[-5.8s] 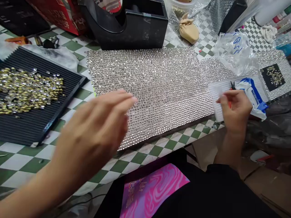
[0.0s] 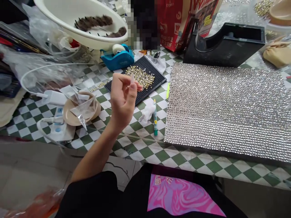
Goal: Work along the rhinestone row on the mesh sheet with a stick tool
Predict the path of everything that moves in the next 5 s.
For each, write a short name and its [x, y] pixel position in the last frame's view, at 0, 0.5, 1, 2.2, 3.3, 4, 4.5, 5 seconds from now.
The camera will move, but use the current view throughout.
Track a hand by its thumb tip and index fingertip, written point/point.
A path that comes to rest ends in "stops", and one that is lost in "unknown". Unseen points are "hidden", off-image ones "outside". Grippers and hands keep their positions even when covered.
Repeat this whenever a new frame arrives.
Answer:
thin translucent glue cone (stick tool): [132, 80] [181, 130] [193, 125] [184, 114] [181, 118] stops
left hand: [135, 83]/[135, 85] [181, 117]/[174, 119] [175, 126]/[178, 131] [181, 173]/[170, 167] [181, 171]/[170, 166] stops

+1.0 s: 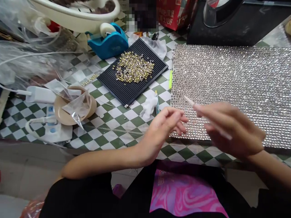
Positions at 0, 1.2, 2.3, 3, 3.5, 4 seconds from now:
thin translucent glue cone (stick tool): [208, 117] [192, 105] [189, 110] [189, 110] stops
left hand: [185, 120]/[188, 125] [190, 168]/[177, 162] [189, 165]/[177, 161] stops
right hand: [206, 115]/[197, 102] [190, 109]/[183, 101] [187, 112]/[181, 109] [190, 111]/[183, 109] [193, 111]/[188, 108] [193, 110]/[188, 108]

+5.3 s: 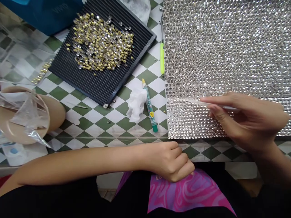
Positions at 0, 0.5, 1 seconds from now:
thin translucent glue cone (stick tool): [208, 105] [214, 104] [216, 106]
right hand: [209, 105]/[202, 102] [212, 105]/[204, 102] [220, 106]/[207, 102]

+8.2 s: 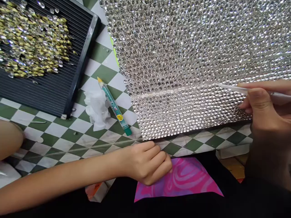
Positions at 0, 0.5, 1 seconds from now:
thin translucent glue cone (stick tool): [250, 91] [255, 89] [257, 90]
left hand: [171, 163]/[163, 158] [173, 148]/[178, 148] [196, 125]/[215, 110]

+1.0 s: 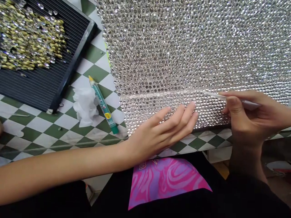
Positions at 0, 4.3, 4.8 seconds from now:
thin translucent glue cone (stick tool): [230, 99] [243, 90] [244, 90]
left hand: [179, 127]/[196, 115] [197, 129]/[204, 120] [195, 129]/[203, 120]
right hand: [223, 100]/[222, 92] [229, 95]/[217, 88] unknown

